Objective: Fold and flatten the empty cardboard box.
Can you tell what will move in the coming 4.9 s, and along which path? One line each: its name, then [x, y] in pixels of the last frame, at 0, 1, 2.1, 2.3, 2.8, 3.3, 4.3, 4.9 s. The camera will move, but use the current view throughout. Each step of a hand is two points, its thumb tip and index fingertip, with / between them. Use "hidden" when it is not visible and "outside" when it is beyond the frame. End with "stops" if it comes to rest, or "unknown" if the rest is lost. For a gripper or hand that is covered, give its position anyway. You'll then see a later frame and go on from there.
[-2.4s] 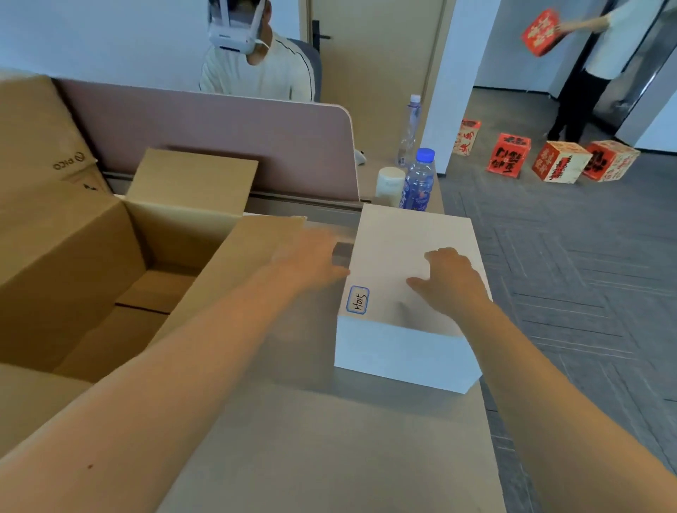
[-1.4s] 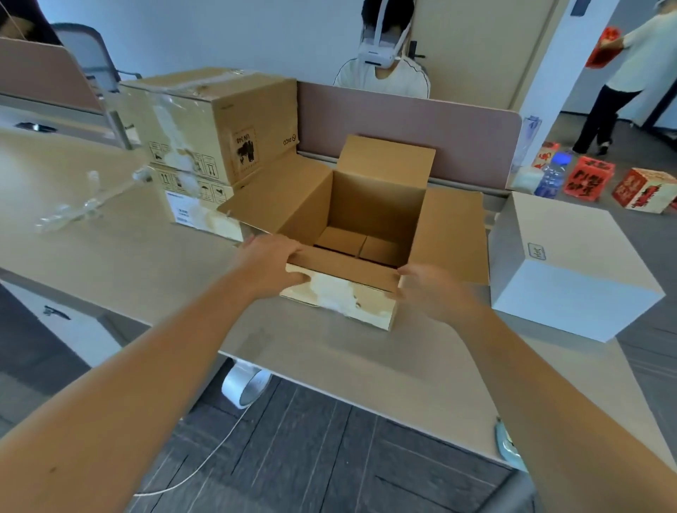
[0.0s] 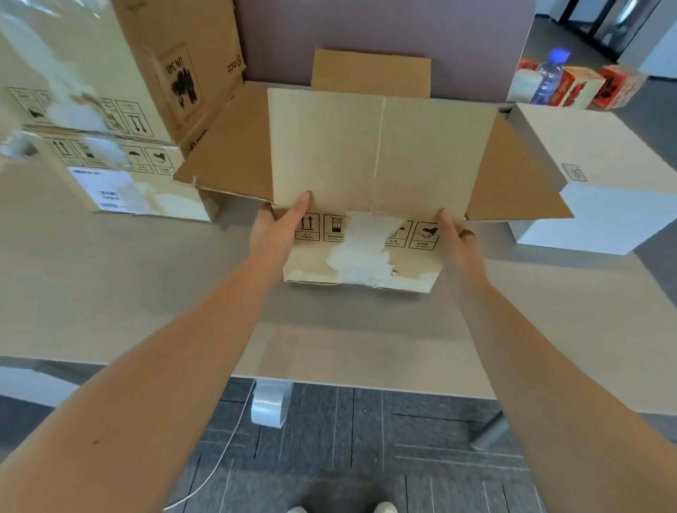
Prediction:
brown cardboard box with open flaps: [370, 196] [388, 136] [397, 141] [404, 141] [361, 182] [354, 204] [344, 209] [344, 209]
small blue box cutter: hidden hidden hidden hidden hidden hidden [643, 388] outside
left hand: [312, 186]/[296, 199] [337, 35]/[289, 42] [332, 107]/[291, 104] [338, 86]/[256, 41] [333, 142]/[276, 95] [332, 160]/[287, 133] [523, 348]/[510, 327] [547, 293]/[526, 260]
right hand: [440, 208]/[437, 224] [467, 70]/[492, 46] [462, 105]/[512, 59] [470, 89]/[530, 44] [395, 138]/[452, 104] [385, 160]/[423, 148] [572, 362]/[588, 377] [572, 275]/[576, 272]

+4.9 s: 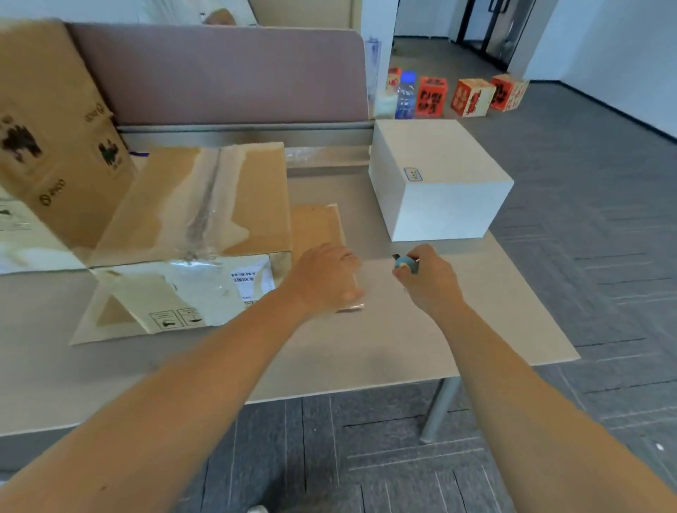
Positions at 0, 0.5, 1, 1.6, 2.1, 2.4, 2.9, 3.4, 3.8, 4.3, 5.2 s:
brown cardboard box with open flaps: [201, 238] [212, 233] [241, 226] [247, 225] [241, 231] [240, 231] [240, 230] [236, 229] [237, 229] [230, 230] [221, 243]
small blue box cutter: [407, 264] [300, 225] [340, 224] [333, 240] [318, 248] [319, 244] [318, 242] [312, 243] [308, 247] [302, 248] [318, 252]
left hand: [370, 282]/[361, 256] [215, 274]/[226, 214] [265, 246]/[261, 202] [288, 220]/[285, 185] [285, 229]/[291, 201] [284, 228]/[291, 201] [285, 227]/[291, 201] [285, 226]/[291, 203] [286, 226]/[290, 203] [282, 223]/[284, 201] [281, 218]/[279, 210]
right hand: [397, 263]/[406, 259] [294, 228]/[299, 224] [330, 226]/[335, 222] [331, 224]/[335, 227] [321, 234]/[316, 238] [325, 230]/[318, 234] [321, 231]/[316, 232] [317, 234]/[311, 235] [311, 239]/[307, 240] [306, 239]/[301, 240] [316, 240]/[312, 241]

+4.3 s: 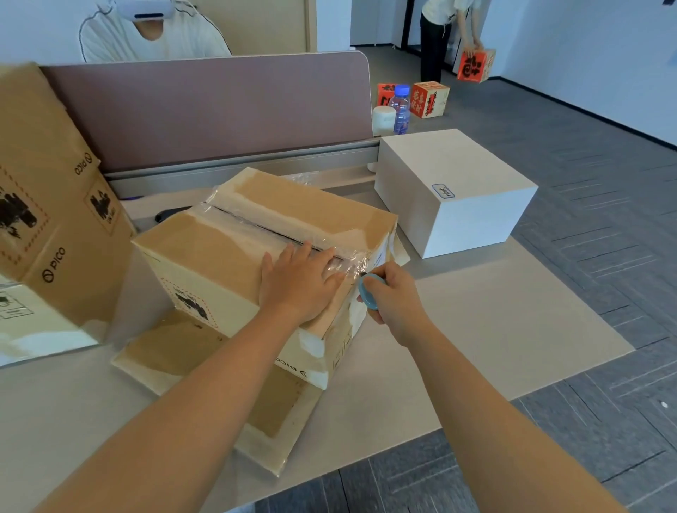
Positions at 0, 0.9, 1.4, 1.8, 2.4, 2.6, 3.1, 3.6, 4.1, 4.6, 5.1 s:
brown cardboard box with open flaps: [270, 277] [264, 294] [266, 298] [257, 287] [257, 284] [257, 283] [254, 285] [256, 283] [256, 286] stops
small blue box cutter: [369, 291] [391, 294] [313, 232] [224, 225] [198, 222] [198, 221] [197, 225] [231, 231] [243, 233] [293, 242] [306, 244]
left hand: [341, 267]/[332, 240] [339, 261]/[328, 250] [228, 242]/[211, 226] [187, 237]/[173, 210] [197, 247]/[198, 208] [197, 247]/[201, 210] [195, 250]/[199, 212] [194, 251]/[197, 206] [226, 263]/[224, 217] [224, 264]/[224, 218] [299, 279]/[294, 225]
right hand: [369, 280]/[370, 283] [384, 280]/[385, 283] [304, 228]/[295, 217] [214, 224]/[219, 210] [192, 221]/[188, 212] [192, 218]/[190, 208] [190, 225]/[188, 216] [235, 227]/[225, 223] [249, 228]/[237, 219] [302, 233]/[288, 227] [316, 241]/[299, 228]

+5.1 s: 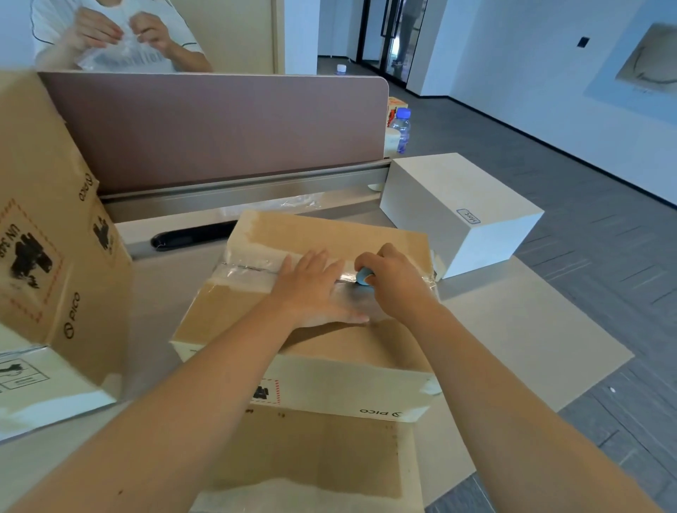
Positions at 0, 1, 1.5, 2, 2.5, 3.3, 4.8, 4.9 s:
brown cardboard box with open flaps: [312, 328] [342, 332] [344, 326] [346, 326] [354, 327] [295, 336] [355, 332] [358, 335]
small blue box cutter: [364, 277] [438, 277] [443, 275] [453, 275] [469, 257] [366, 272] [424, 293] [428, 300]
left hand: [367, 315]/[344, 256] [391, 319]/[355, 261] [438, 319]/[410, 263] [444, 325]/[410, 265] [404, 308]/[383, 254] [297, 322]/[252, 281] [390, 332]/[329, 324] [383, 334]/[332, 305]
right hand: [377, 274]/[353, 260] [459, 274]/[431, 264] [459, 271]/[432, 262] [466, 270]/[443, 264] [460, 256]/[471, 251] [361, 267]/[368, 258] [422, 287]/[419, 278] [429, 294]/[424, 287]

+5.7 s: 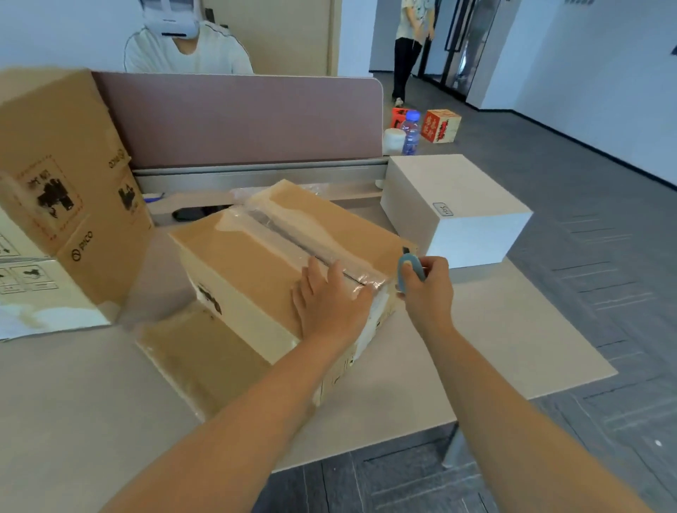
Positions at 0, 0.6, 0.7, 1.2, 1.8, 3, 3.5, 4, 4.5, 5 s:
brown cardboard box with open flaps: [291, 288] [286, 285] [286, 284] [285, 282] [278, 281] [273, 270] stops
small blue box cutter: [409, 270] [392, 306] [392, 307] [393, 304] [389, 296] [379, 317] [438, 311] [470, 379] [475, 392] [475, 392]
left hand: [372, 279]/[341, 256] [360, 286]/[359, 254] [361, 287]/[358, 255] [360, 286]/[359, 256] [357, 283]/[355, 254] [349, 273]/[347, 248] [392, 281]/[383, 257] [433, 381]/[420, 344] [431, 379]/[415, 347] [370, 298]/[351, 262]
right hand: [406, 261]/[413, 261] [393, 297]/[397, 295] [392, 301]/[396, 298] [396, 295]/[400, 297] [390, 285]/[393, 288] [378, 308]/[381, 307] [434, 300]/[443, 294] [466, 371]/[468, 363] [472, 367]/[470, 350] [405, 286]/[393, 264]

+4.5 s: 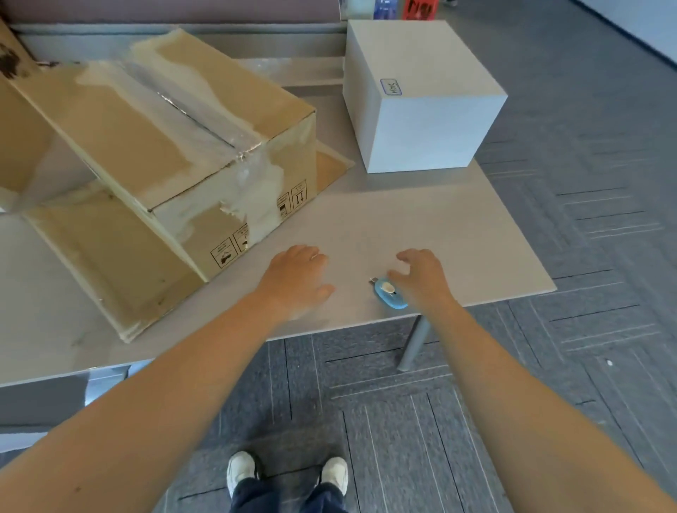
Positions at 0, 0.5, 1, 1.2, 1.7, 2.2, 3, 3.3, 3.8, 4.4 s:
brown cardboard box with open flaps: [178, 157] [178, 157] [198, 162] [191, 163] [187, 161] [179, 158] [164, 150] [164, 151] [177, 153] [199, 146]
left hand: [334, 280]/[329, 247] [248, 181]/[232, 136] [196, 177]/[176, 169] [166, 184]/[151, 177] [107, 165]/[120, 174] [65, 132]/[109, 160] [36, 159]/[61, 66] [23, 130]/outside [79, 157]/[13, 120] [108, 139]/[76, 103]
right hand: [389, 271]/[395, 255] [304, 171]/[298, 146] [230, 158]/[232, 139] [205, 174]/[219, 153] [177, 153]/[201, 151] [164, 132]/[178, 131] [171, 131]/[111, 84] [201, 156]/[198, 136] [194, 128]/[224, 84] [167, 131]/[195, 91]

